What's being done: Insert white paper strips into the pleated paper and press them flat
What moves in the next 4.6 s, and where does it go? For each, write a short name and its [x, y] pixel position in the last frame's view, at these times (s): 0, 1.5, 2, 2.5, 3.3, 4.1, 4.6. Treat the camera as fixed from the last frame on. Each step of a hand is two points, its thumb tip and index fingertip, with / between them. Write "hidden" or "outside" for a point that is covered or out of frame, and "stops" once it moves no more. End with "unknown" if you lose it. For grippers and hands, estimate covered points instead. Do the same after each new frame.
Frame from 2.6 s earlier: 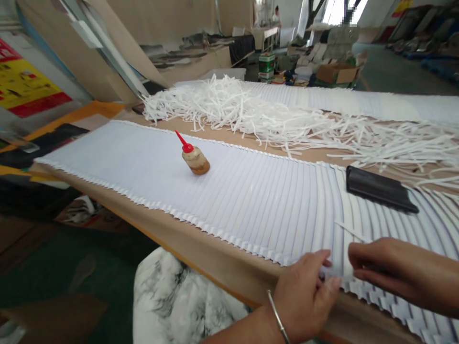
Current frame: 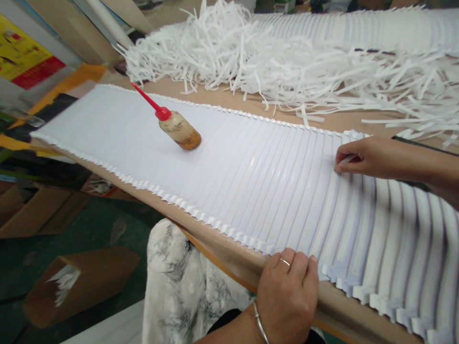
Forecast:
white paper strip: [337, 178] [319, 190] [335, 193] hidden hidden hidden hidden
white paper strip: hidden hidden hidden [361, 255] [337, 243] [325, 230] [329, 191]
right hand: [336, 168]/[340, 168] [324, 118]/[326, 121] unknown

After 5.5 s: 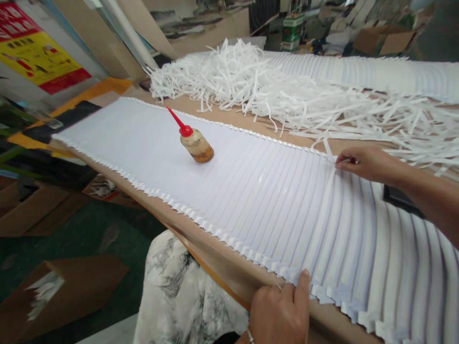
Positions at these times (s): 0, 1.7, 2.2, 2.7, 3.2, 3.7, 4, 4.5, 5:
white paper strip: [323, 208] [318, 218] [318, 218] hidden hidden hidden hidden hidden hidden
white paper strip: hidden hidden hidden [355, 307] [373, 301] [314, 258] [310, 252] [308, 247] [311, 213]
right hand: [337, 166]/[338, 167] [322, 137]/[320, 130] unknown

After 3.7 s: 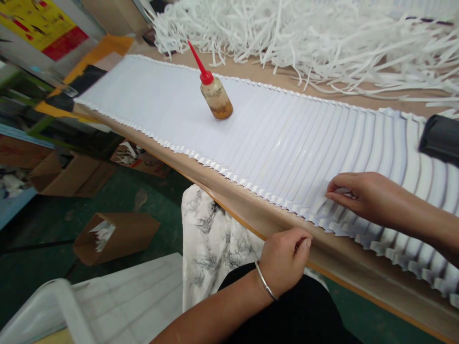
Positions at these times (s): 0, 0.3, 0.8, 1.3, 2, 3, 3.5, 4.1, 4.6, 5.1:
white paper strip: [337, 192] [334, 187] [331, 184] [337, 155] [337, 151] [338, 155] [338, 155] hidden hidden hidden
white paper strip: hidden hidden hidden hidden hidden hidden hidden [436, 200] [345, 201] [331, 189]
left hand: [309, 242]/[314, 246] [309, 237]/[316, 226] [308, 228]/[313, 208] [307, 229]/[312, 209] [305, 227]/[312, 208] [301, 223]/[309, 212] [309, 237]/[323, 224] [344, 248]/[341, 248] [310, 229]/[310, 242] [303, 231]/[309, 218]
right hand: [327, 196]/[331, 200] [328, 190]/[331, 193] [331, 183]/[337, 186] [346, 142]/[347, 145] [357, 115]/[360, 117] [348, 96]/[347, 97] unknown

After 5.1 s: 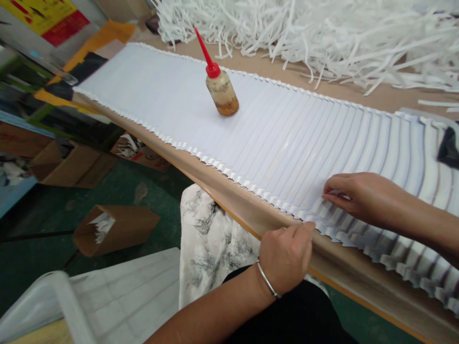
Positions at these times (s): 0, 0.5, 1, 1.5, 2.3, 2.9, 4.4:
white paper strip: [340, 196] [336, 181] [342, 156] [339, 158] [337, 158] [341, 151] [335, 158]
left hand: [309, 239]/[315, 225] [307, 234]/[312, 212] [304, 233]/[312, 214] [303, 231]/[311, 213] [297, 227]/[305, 216] stops
right hand: [325, 197]/[332, 202] [336, 180]/[342, 184] [352, 139]/[353, 142] [356, 131]/[357, 134] [361, 113]/[363, 117] [368, 116]/[377, 120] [355, 115]/[360, 119]

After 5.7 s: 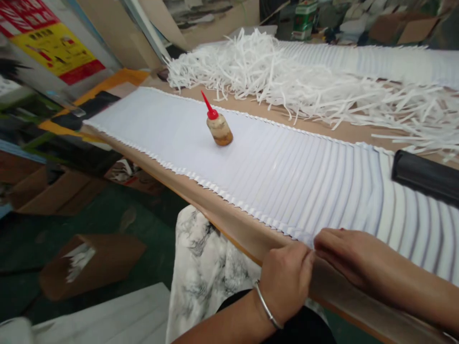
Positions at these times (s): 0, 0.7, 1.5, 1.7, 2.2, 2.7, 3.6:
white paper strip: [314, 252] [355, 198] [316, 197] [314, 185] [308, 181] [309, 177] [306, 179]
left hand: [311, 255]/[315, 268] [287, 250]/[293, 253] [288, 246]/[293, 223] [286, 246]/[293, 224] [285, 247]/[293, 225] [280, 244]/[290, 225] [275, 244]/[288, 227]
right hand: [320, 257]/[324, 264] [299, 215]/[304, 219] [308, 204]/[313, 205] [323, 177]/[328, 178] [316, 172]/[320, 173] [325, 145]/[334, 146] [322, 144]/[324, 146]

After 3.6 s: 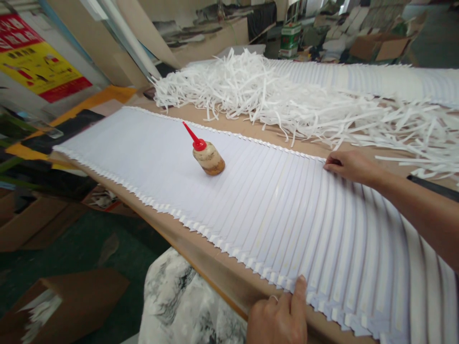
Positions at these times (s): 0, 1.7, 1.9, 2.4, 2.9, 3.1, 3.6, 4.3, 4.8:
white paper strip: [314, 215] [327, 234] hidden hidden hidden hidden hidden hidden hidden
white paper strip: hidden [372, 291] [323, 325] [315, 262] [312, 255] [313, 255] [316, 215] [310, 216] [309, 211]
left hand: [284, 303]/[299, 279] [324, 342]/outside [312, 334]/outside [298, 330]/[307, 337] [290, 305]/[297, 275] [293, 300]/[296, 269] [290, 302]/[295, 272] [290, 305]/[294, 272] [284, 298]/[292, 275]
right hand: [325, 167]/[327, 169] [309, 333]/[305, 328] [314, 318]/[314, 322] [306, 262]/[309, 265] [305, 255]/[309, 257] [304, 255]/[308, 256] [322, 190]/[326, 192] [322, 174]/[325, 176] [322, 162]/[324, 164]

